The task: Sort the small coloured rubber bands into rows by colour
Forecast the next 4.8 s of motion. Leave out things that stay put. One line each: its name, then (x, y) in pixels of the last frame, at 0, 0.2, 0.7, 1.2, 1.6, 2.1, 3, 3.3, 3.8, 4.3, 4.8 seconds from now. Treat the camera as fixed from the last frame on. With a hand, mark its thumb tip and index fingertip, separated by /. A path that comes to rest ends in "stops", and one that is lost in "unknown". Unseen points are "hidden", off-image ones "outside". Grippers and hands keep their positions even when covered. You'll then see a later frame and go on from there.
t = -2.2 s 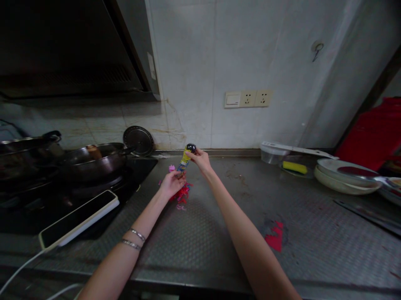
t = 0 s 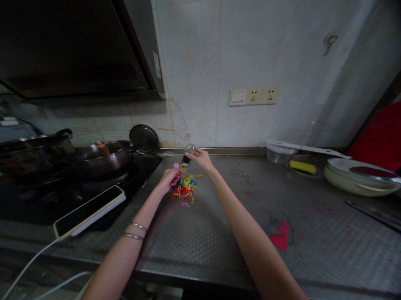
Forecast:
left hand: (182, 172)/(182, 173) (182, 169)/(183, 166) (183, 176)/(183, 171) (180, 170)/(180, 168) (181, 174)/(182, 170) (179, 174)/(179, 168) (179, 169)/(179, 172) (179, 174)/(180, 171) (183, 179)/(186, 166) (177, 167)/(180, 167) (179, 168)/(178, 171)
right hand: (186, 155)/(189, 146) (189, 151)/(192, 143) (188, 153)/(187, 151) (184, 155)/(186, 148) (181, 159)/(183, 152) (183, 157)/(186, 147) (183, 159)/(186, 148) (187, 154)/(189, 148) (186, 155)/(187, 150) (186, 152)/(189, 145) (184, 154)/(188, 145)

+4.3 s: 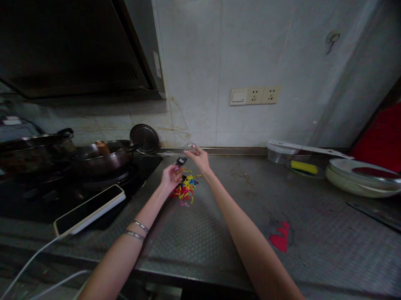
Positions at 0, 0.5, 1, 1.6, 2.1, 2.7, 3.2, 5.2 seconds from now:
small clear plastic bottle: (186, 154) (187, 153) (187, 154) (183, 157) (184, 156) (187, 155) (190, 156) (204, 153)
left hand: (177, 167)/(180, 167) (179, 168)/(178, 170) (178, 172)/(181, 170) (179, 174)/(183, 162) (178, 171)/(181, 165) (175, 169)/(177, 168) (180, 170)/(181, 170) (177, 193)/(182, 180)
right hand: (185, 152)/(189, 145) (184, 154)/(188, 144) (185, 154)/(189, 144) (182, 156)/(184, 148) (183, 155)/(185, 147) (184, 156)/(188, 145) (188, 152)/(191, 147) (212, 146)/(211, 148)

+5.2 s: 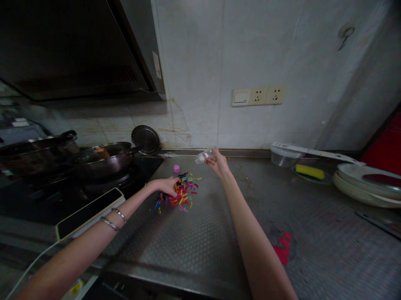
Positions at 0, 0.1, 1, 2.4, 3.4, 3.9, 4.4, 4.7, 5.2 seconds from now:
small clear plastic bottle: (204, 156) (204, 156) (204, 157) (200, 155) (199, 161) (196, 163) (197, 164) (187, 165) (187, 164)
pink bottle cap: (177, 168) (177, 168) (177, 168) (179, 150) (173, 151) (175, 159) (177, 161) (178, 155) (180, 155)
left hand: (177, 197)/(182, 183) (177, 196)/(182, 185) (168, 175)/(171, 171) (183, 151)/(182, 149) (170, 147)/(178, 150) (175, 153)/(182, 158) (176, 155)/(180, 159) (179, 154)/(181, 153) (186, 155)/(181, 158)
right hand: (212, 149)/(212, 151) (212, 149)/(212, 152) (213, 149)/(212, 152) (206, 159)/(206, 158) (198, 166)/(197, 163) (197, 169)/(192, 165) (196, 168)/(193, 166) (187, 176)/(185, 169) (185, 174)/(188, 166)

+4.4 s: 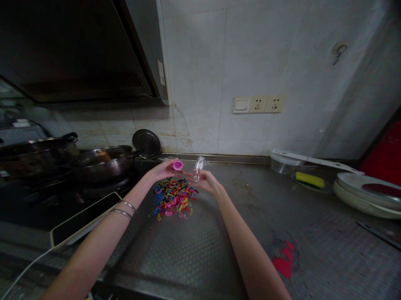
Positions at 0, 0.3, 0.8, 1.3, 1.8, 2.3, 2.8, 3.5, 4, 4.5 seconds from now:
small clear plastic bottle: (198, 169) (188, 171) (187, 170) (187, 168) (187, 166) (188, 165) (188, 165) (186, 161) (186, 163) hidden
pink bottle cap: (178, 166) (179, 160) (181, 160) (182, 158) (185, 155) (187, 154) (185, 155) (184, 155) (185, 155) hidden
left hand: (177, 160)/(181, 164) (181, 159)/(183, 158) (187, 160)/(182, 163) (188, 159)/(185, 160) (185, 154)/(185, 148) (183, 156)/(183, 151) (185, 159)/(186, 153) (190, 165)/(188, 162) (189, 164)/(188, 161) unknown
right hand: (197, 174)/(194, 172) (187, 182)/(186, 174) (186, 180)/(189, 171) (185, 179)/(188, 171) (180, 176)/(182, 170) (182, 175)/(184, 168) (183, 175)/(185, 169) (196, 171)/(203, 163) (202, 172)/(204, 165) (203, 173)/(205, 165)

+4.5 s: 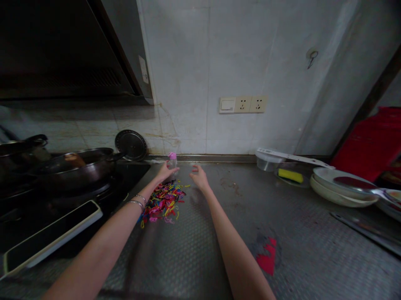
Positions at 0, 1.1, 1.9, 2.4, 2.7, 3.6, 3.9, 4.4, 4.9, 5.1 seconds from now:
large bunch of coloured rubber bands: (163, 202) (163, 202) (163, 202) (163, 202) (163, 202) (160, 199) (158, 200) (159, 199) (161, 191) (175, 183)
right hand: (191, 174)/(193, 166) (248, 202)/(246, 200) (248, 203)/(245, 199) (248, 202)/(245, 197) (246, 202)/(244, 195) (181, 182)/(180, 184) (170, 182)/(168, 184) (168, 182)/(166, 181) (169, 179)/(165, 175) (181, 174)/(177, 169)

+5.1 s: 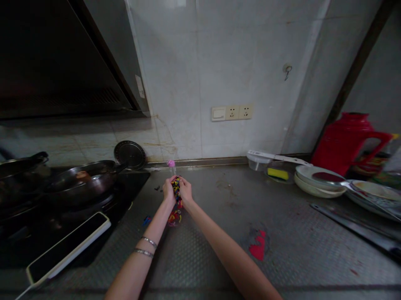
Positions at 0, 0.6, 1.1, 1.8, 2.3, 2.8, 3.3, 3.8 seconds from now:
large bunch of coloured rubber bands: (177, 191) (218, 199) (220, 200) stops
small bunch of mostly pink rubber bands: hidden (162, 219) (162, 219) (162, 219) (162, 219) (161, 219) (163, 214) (190, 193)
left hand: (171, 180)/(176, 176) (214, 185)/(215, 185) (212, 188)/(212, 183) (169, 187)/(170, 186) (151, 205)/(153, 203) (152, 228)/(156, 213) (162, 221)/(165, 217) (189, 198)/(191, 196)
right hand: (181, 180)/(177, 177) (215, 185)/(215, 182) (232, 187)/(229, 185) (219, 199)/(213, 197) (193, 210)/(187, 202) (172, 231)/(166, 206) (167, 222)/(167, 218) (194, 196)/(192, 194)

